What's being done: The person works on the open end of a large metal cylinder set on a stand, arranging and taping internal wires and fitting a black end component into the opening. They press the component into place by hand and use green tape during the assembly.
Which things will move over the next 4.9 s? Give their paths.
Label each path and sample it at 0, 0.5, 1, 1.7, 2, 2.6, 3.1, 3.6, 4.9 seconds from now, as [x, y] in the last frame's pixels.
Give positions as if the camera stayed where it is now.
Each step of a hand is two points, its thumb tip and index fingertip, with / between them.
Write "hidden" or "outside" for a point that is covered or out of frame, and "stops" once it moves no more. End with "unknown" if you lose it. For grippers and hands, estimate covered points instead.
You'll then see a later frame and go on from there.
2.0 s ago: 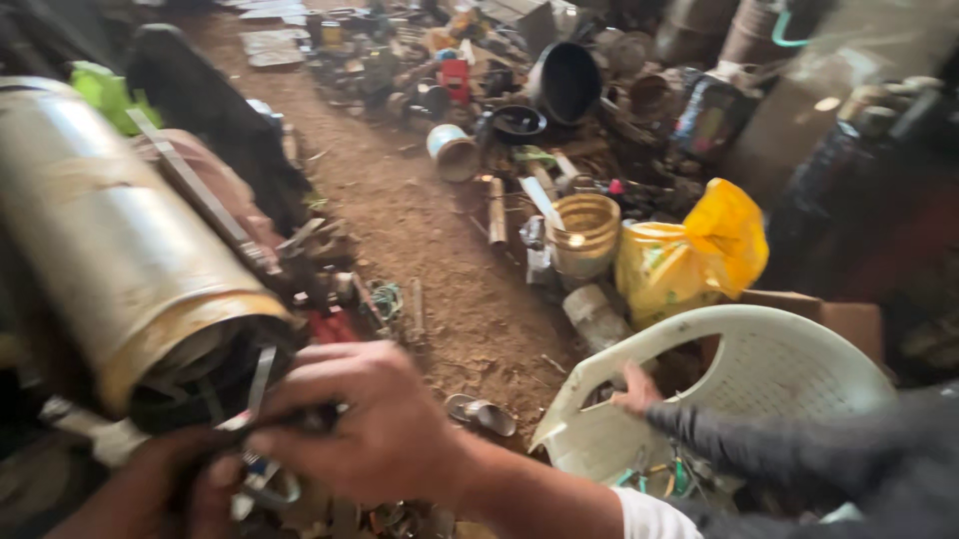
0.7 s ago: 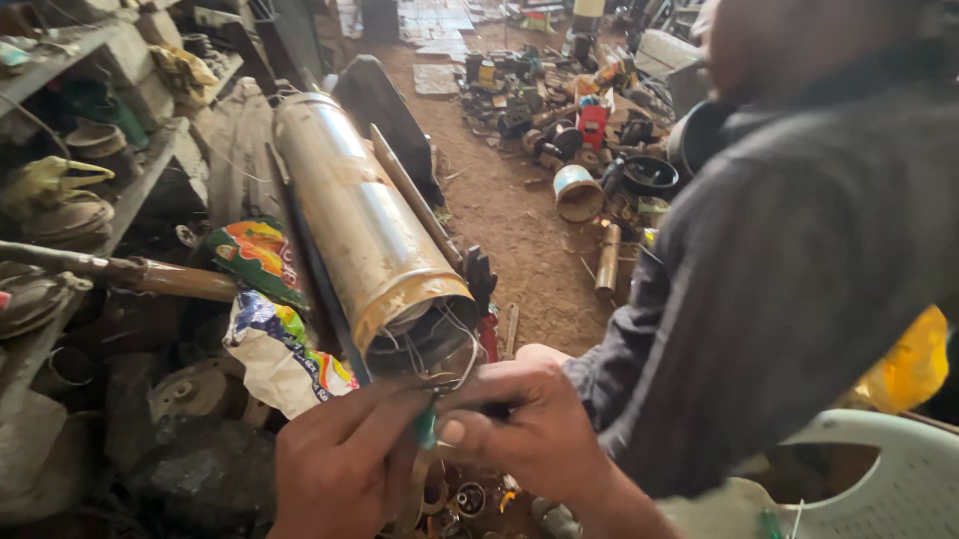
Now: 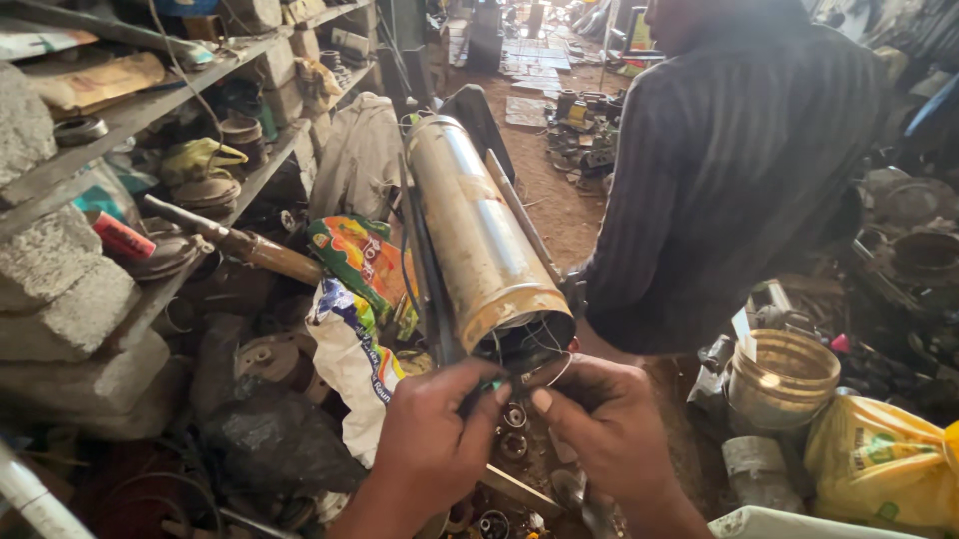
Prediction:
green-taped wire lead: [498, 385] [515, 382] [520, 395] [535, 389] [541, 393] [536, 405] [515, 371] [523, 384] [523, 403]
left hand: [499, 392]/[501, 377] [510, 389]/[493, 372] [508, 404]/[507, 384] [511, 399]/[509, 388] [506, 401]/[514, 379] [515, 406]/[512, 383] [507, 381]/[502, 375] [512, 403]/[508, 378] [500, 425]/[512, 386]
right hand: [540, 395]/[530, 385] [548, 394]/[537, 383] [536, 410]/[528, 368] [552, 398]/[553, 387] [561, 406]/[558, 398] [562, 394]/[557, 384] [539, 397]/[532, 382] [552, 407]/[544, 382] [537, 411]/[526, 395]

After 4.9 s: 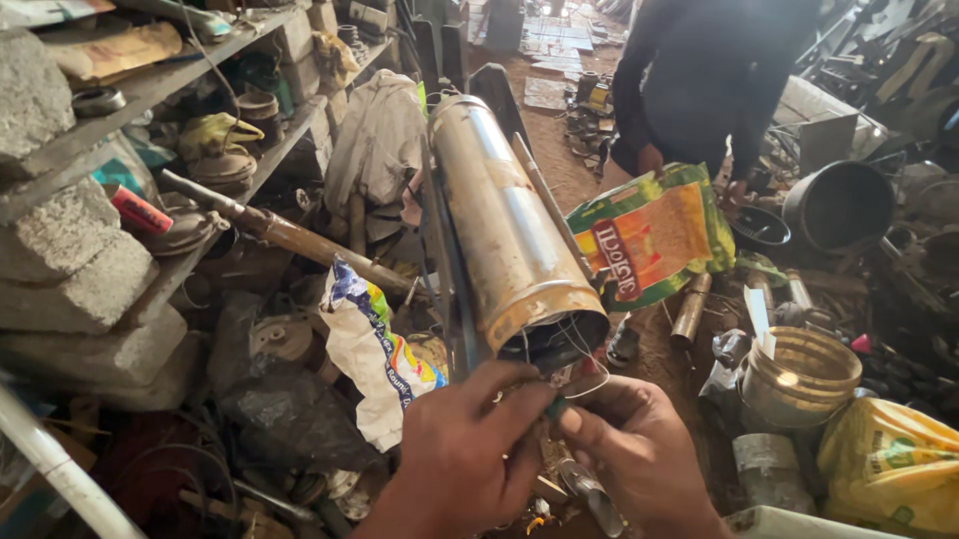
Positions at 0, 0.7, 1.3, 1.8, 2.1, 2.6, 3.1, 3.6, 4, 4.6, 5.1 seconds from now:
green-taped wire lead: [554, 407] [558, 389] [560, 391] [558, 394] [558, 410] [572, 408] [560, 395] [547, 386] [505, 385] [507, 384] [489, 374]
left hand: [530, 432]/[546, 391] [541, 386]/[536, 380] [540, 408]/[543, 386] [541, 406]/[538, 400] [538, 411]/[541, 395] [541, 436]/[552, 400] [542, 388]/[535, 383] [526, 413]/[533, 388] [499, 395]/[494, 379] [499, 390]/[500, 374] [501, 392]/[500, 374]
right hand: [567, 415]/[554, 397] [575, 390]/[562, 383] [573, 405]/[561, 371] [565, 396]/[557, 378] [572, 406]/[553, 392] [585, 393]/[566, 405] [581, 389]/[561, 394] [574, 383]/[559, 385] [542, 407]/[542, 369] [566, 408]/[571, 410] [527, 389]/[528, 369]

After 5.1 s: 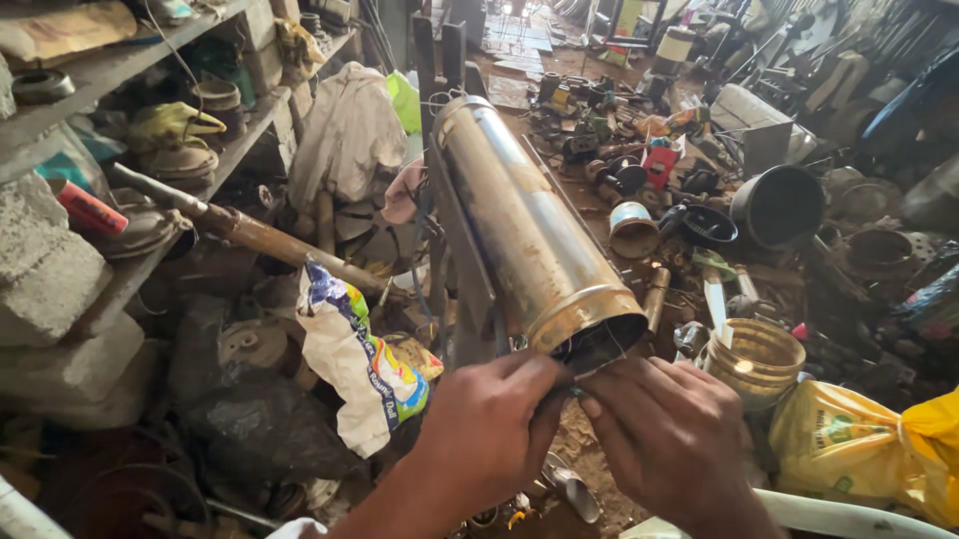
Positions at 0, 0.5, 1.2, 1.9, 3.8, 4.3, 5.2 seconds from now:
green-taped wire lead: [575, 389] [609, 392] [595, 388] [602, 398] [581, 411] stops
left hand: [562, 403]/[560, 385] [577, 395]/[577, 379] [569, 399]/[576, 376] [562, 415]/[565, 372] outside/[762, 514] outside/[766, 496] [549, 350]/[555, 271]
right hand: [589, 399]/[591, 379] [644, 383]/[656, 368] [608, 396]/[611, 373] [625, 407]/[637, 382] [636, 459]/[644, 436] [632, 470]/[642, 443] [688, 417]/[681, 391]

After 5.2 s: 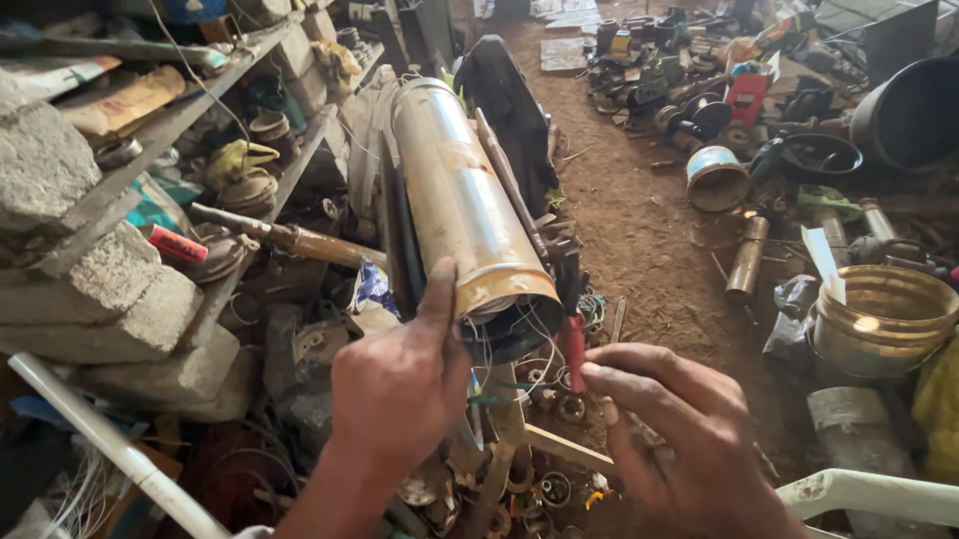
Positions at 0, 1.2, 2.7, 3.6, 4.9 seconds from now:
left hand: [455, 337]/[440, 251] [459, 330]/[466, 249] [475, 333]/[456, 251] [496, 300]/[494, 249] [471, 397]/[421, 367]
right hand: [611, 402]/[590, 372] [528, 366]/[499, 317] [525, 390]/[502, 345] [516, 377]/[496, 333] [515, 341]/[538, 355]

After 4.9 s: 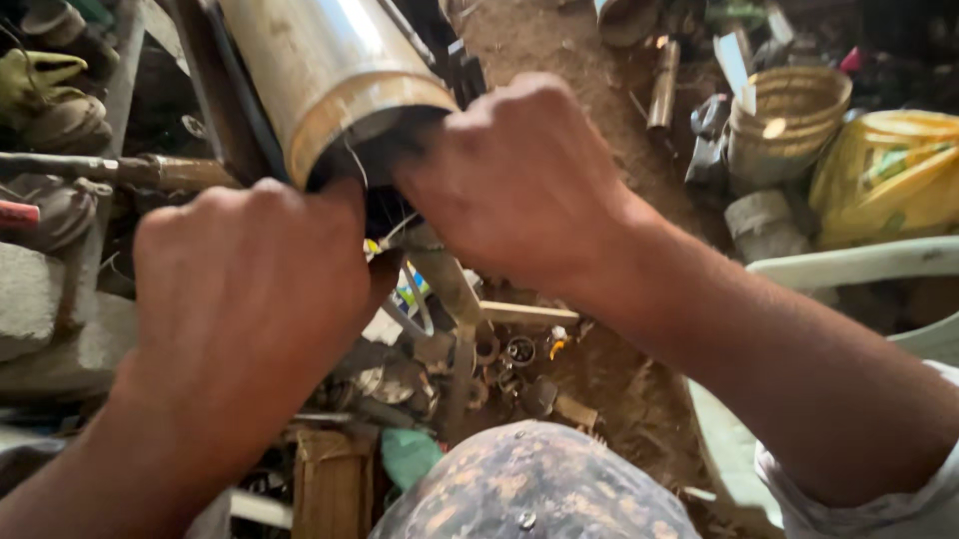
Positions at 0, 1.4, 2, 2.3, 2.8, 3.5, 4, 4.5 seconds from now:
left hand: [391, 268]/[317, 248] [323, 258]/[304, 294] [344, 236]/[328, 250] [330, 249]/[325, 254] [319, 239]/[303, 269] [371, 289]/[361, 241] [311, 214]/[263, 184] [336, 284]/[349, 199]
right hand: [424, 183]/[457, 195] [422, 158]/[426, 160] [458, 215]/[412, 154] [513, 212]/[480, 176] [538, 304]/[443, 174] [486, 230]/[449, 196] [459, 187]/[507, 167] [493, 205]/[477, 179]

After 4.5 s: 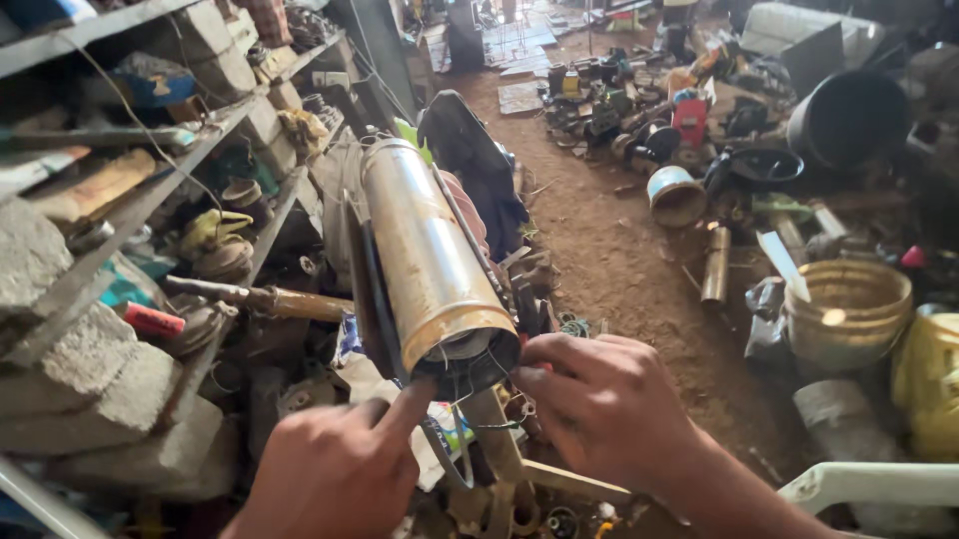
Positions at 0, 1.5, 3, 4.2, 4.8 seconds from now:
left hand: [406, 442]/[428, 376] [434, 362]/[414, 324] [410, 369]/[375, 348] [424, 370]/[388, 344] [434, 368]/[396, 347]
right hand: [533, 399]/[522, 380] [516, 494]/[513, 426] [479, 496]/[482, 448] [493, 482]/[517, 415] [532, 448]/[498, 395]

